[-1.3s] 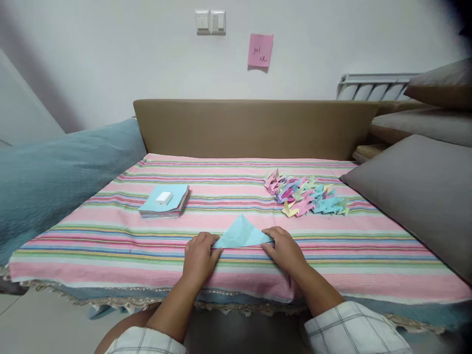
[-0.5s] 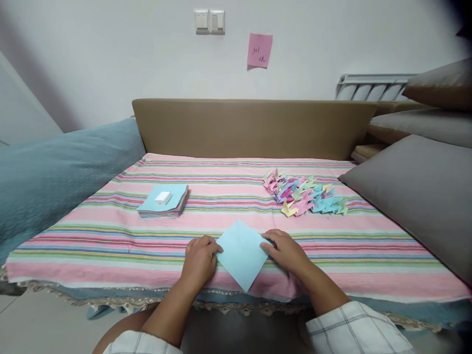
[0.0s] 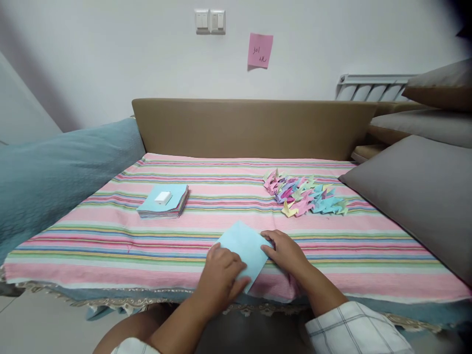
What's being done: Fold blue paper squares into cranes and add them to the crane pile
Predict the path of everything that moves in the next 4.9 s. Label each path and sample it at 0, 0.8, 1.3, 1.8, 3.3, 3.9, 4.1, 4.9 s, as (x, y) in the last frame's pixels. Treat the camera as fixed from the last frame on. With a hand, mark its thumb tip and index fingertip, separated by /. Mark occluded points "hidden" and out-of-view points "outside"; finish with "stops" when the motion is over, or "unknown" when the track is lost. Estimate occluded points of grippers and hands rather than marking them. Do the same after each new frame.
light blue origami paper sheet: (243, 250) (245, 238) (244, 245) (242, 246) (241, 235) stops
left hand: (247, 277)/(248, 268) (220, 254)/(229, 256) (216, 250)/(220, 256) (216, 258)/(226, 246) (222, 244)/(226, 241) (248, 276)/(250, 260) (248, 277)/(250, 260) (229, 258)/(226, 258)
right hand: (264, 246)/(260, 234) (265, 251)/(258, 242) (272, 250)/(259, 238) (271, 251)/(260, 245) (262, 241)/(263, 231) (255, 246)/(249, 239) (252, 253)/(242, 246) (269, 245)/(261, 242)

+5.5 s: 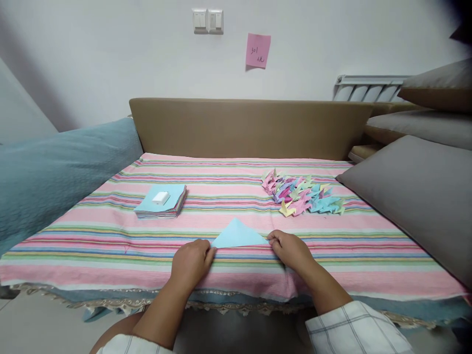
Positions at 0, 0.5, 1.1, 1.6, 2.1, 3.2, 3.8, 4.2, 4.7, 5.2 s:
left hand: (213, 248)/(207, 256) (216, 249)/(217, 240) (216, 248)/(217, 242) (249, 278)/(248, 246) (249, 277)/(248, 246) (251, 276)/(251, 246) (251, 275)/(251, 246) (251, 275)/(250, 245) (251, 275)/(250, 245) (252, 274)/(258, 246)
right hand: (274, 240)/(269, 240) (267, 244)/(261, 235) (267, 242)/(266, 243) (260, 238)/(263, 244) (260, 240)/(263, 244) (274, 247)/(270, 241) (270, 242)/(267, 245) (267, 230)/(265, 229) (263, 239)/(265, 232) (264, 239)/(264, 233)

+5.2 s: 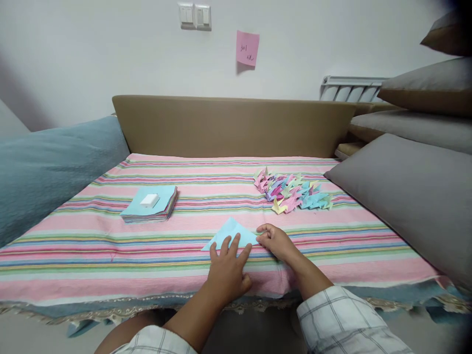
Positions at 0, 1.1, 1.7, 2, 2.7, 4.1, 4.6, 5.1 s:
light blue origami paper sheet: (232, 234) (233, 234) (233, 234) (232, 235) (231, 239) (234, 254) (234, 231) (231, 248)
left hand: (247, 274)/(252, 245) (246, 274)/(251, 245) (247, 275)/(251, 245) (243, 279)/(241, 248) (202, 261)/(201, 254) (202, 256)/(212, 252) (206, 246)/(203, 251) (211, 240)/(207, 248)
right hand: (257, 238)/(257, 232) (260, 244)/(259, 233) (255, 243)/(255, 232) (259, 243)/(256, 235) (259, 244)/(256, 239) (263, 252)/(249, 250) (262, 235)/(261, 232) (247, 248)/(240, 242)

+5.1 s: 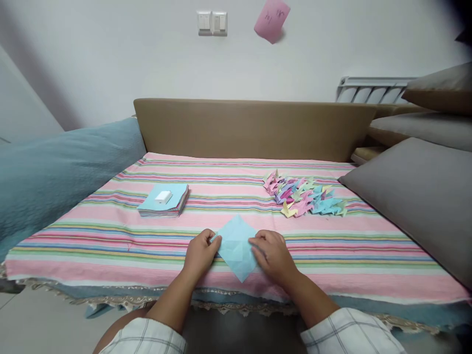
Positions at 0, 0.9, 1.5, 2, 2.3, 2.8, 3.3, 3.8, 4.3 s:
left hand: (220, 237)/(215, 244) (226, 245)/(225, 238) (226, 246)/(224, 237) (226, 247)/(226, 239) (227, 247)/(226, 243) (230, 253)/(231, 253) (232, 264)/(233, 259) (227, 256)/(230, 262) (232, 254)/(230, 245)
right hand: (255, 247)/(248, 241) (247, 250)/(242, 240) (255, 242)/(264, 218) (255, 241)/(262, 219) (253, 243)/(252, 240) (247, 250)/(248, 250) (253, 259)/(244, 251) (250, 252)/(244, 252) (252, 254)/(243, 236)

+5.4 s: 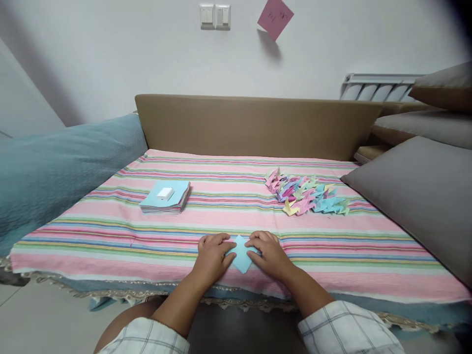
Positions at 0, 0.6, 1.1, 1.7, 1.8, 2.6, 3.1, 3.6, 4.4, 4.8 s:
light blue origami paper sheet: (242, 253) (241, 253) (242, 242) (242, 242) (242, 242) (244, 241) (244, 242) (244, 241) (245, 240) (242, 238)
left hand: (233, 255)/(237, 246) (233, 255)/(238, 249) (239, 255)/(239, 250) (239, 254)/(242, 247) (239, 254)/(242, 247) (241, 253)/(245, 250) stops
right hand: (250, 253)/(245, 247) (247, 247)/(238, 237) (254, 240)/(247, 235) (255, 247)/(247, 239) (255, 247)/(247, 239) (255, 248)/(247, 243) (259, 248)/(247, 242) (256, 249)/(245, 241) (262, 241)/(256, 231) (249, 249)/(240, 242)

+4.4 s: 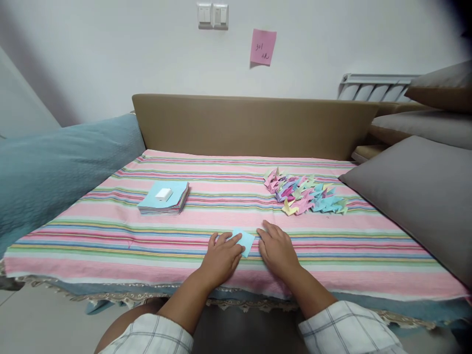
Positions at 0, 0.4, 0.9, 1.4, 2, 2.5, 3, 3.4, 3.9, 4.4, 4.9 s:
light blue origami paper sheet: (245, 241) (241, 239) (240, 240) (244, 244) (242, 242) (237, 243) (237, 244) (240, 243) (241, 243) (239, 250) (236, 250)
left hand: (240, 255)/(245, 253) (240, 255)/(244, 252) (239, 254)/(243, 253) (239, 256)/(244, 252) (239, 255)/(245, 251) (238, 267)/(243, 248) (221, 252)/(225, 244) (230, 264)/(243, 250) (234, 267)/(248, 259) (242, 270)/(238, 246) (231, 260)/(231, 252)
right hand: (262, 241)/(255, 231) (249, 250)/(239, 242) (247, 245)/(236, 236) (255, 247)/(247, 239) (249, 249)/(238, 243) (246, 242)/(236, 228) (246, 243)/(236, 230) (248, 242)/(242, 235) (254, 241)/(247, 236) (250, 244)/(244, 243) (247, 247)/(242, 244)

